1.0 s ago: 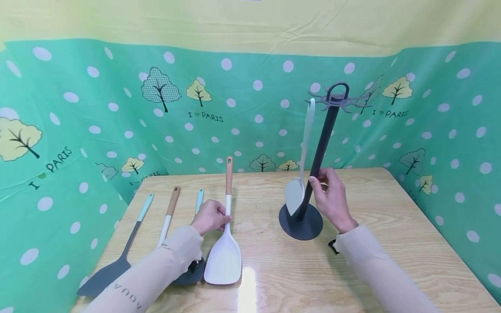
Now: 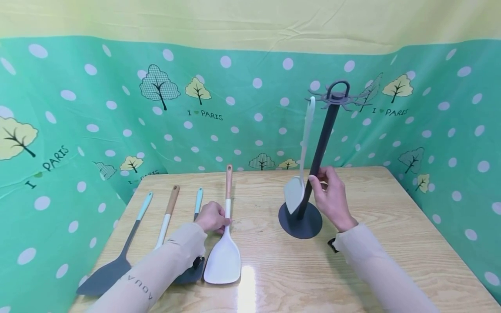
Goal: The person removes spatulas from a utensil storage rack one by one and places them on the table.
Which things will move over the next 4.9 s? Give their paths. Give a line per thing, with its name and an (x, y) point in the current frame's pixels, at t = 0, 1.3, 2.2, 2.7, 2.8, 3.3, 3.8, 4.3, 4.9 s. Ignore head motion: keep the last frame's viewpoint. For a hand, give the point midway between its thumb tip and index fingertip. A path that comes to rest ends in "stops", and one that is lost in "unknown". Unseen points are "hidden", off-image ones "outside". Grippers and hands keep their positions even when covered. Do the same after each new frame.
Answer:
left hand: (225, 224) (224, 230) (222, 230) (222, 230) (222, 229) (225, 224) (246, 212) (276, 193) (295, 167)

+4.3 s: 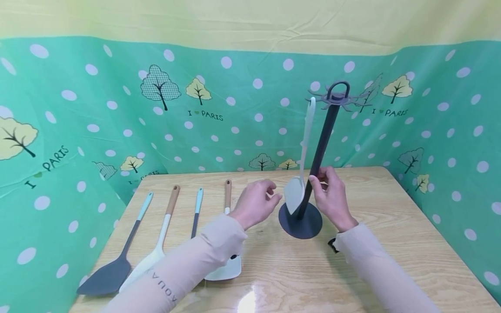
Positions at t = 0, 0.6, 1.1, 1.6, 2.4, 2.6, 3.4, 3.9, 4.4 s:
light gray spatula with mint handle: (303, 163) (303, 163) (302, 164) (304, 170) (309, 178) (311, 178) (303, 184) (283, 197) (274, 203)
left hand: (276, 193) (295, 167) (300, 163) (305, 171) (311, 179) (312, 179) (304, 187) (285, 197) (274, 202)

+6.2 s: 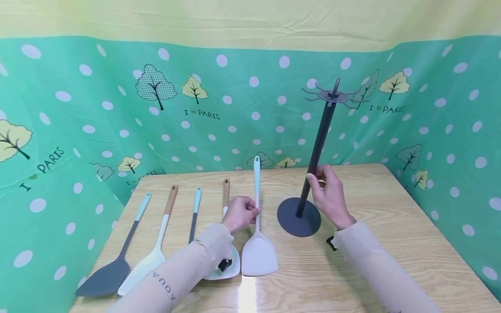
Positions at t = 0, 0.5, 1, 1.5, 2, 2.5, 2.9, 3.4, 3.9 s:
left hand: (256, 212) (253, 213) (252, 214) (252, 214) (251, 217) stops

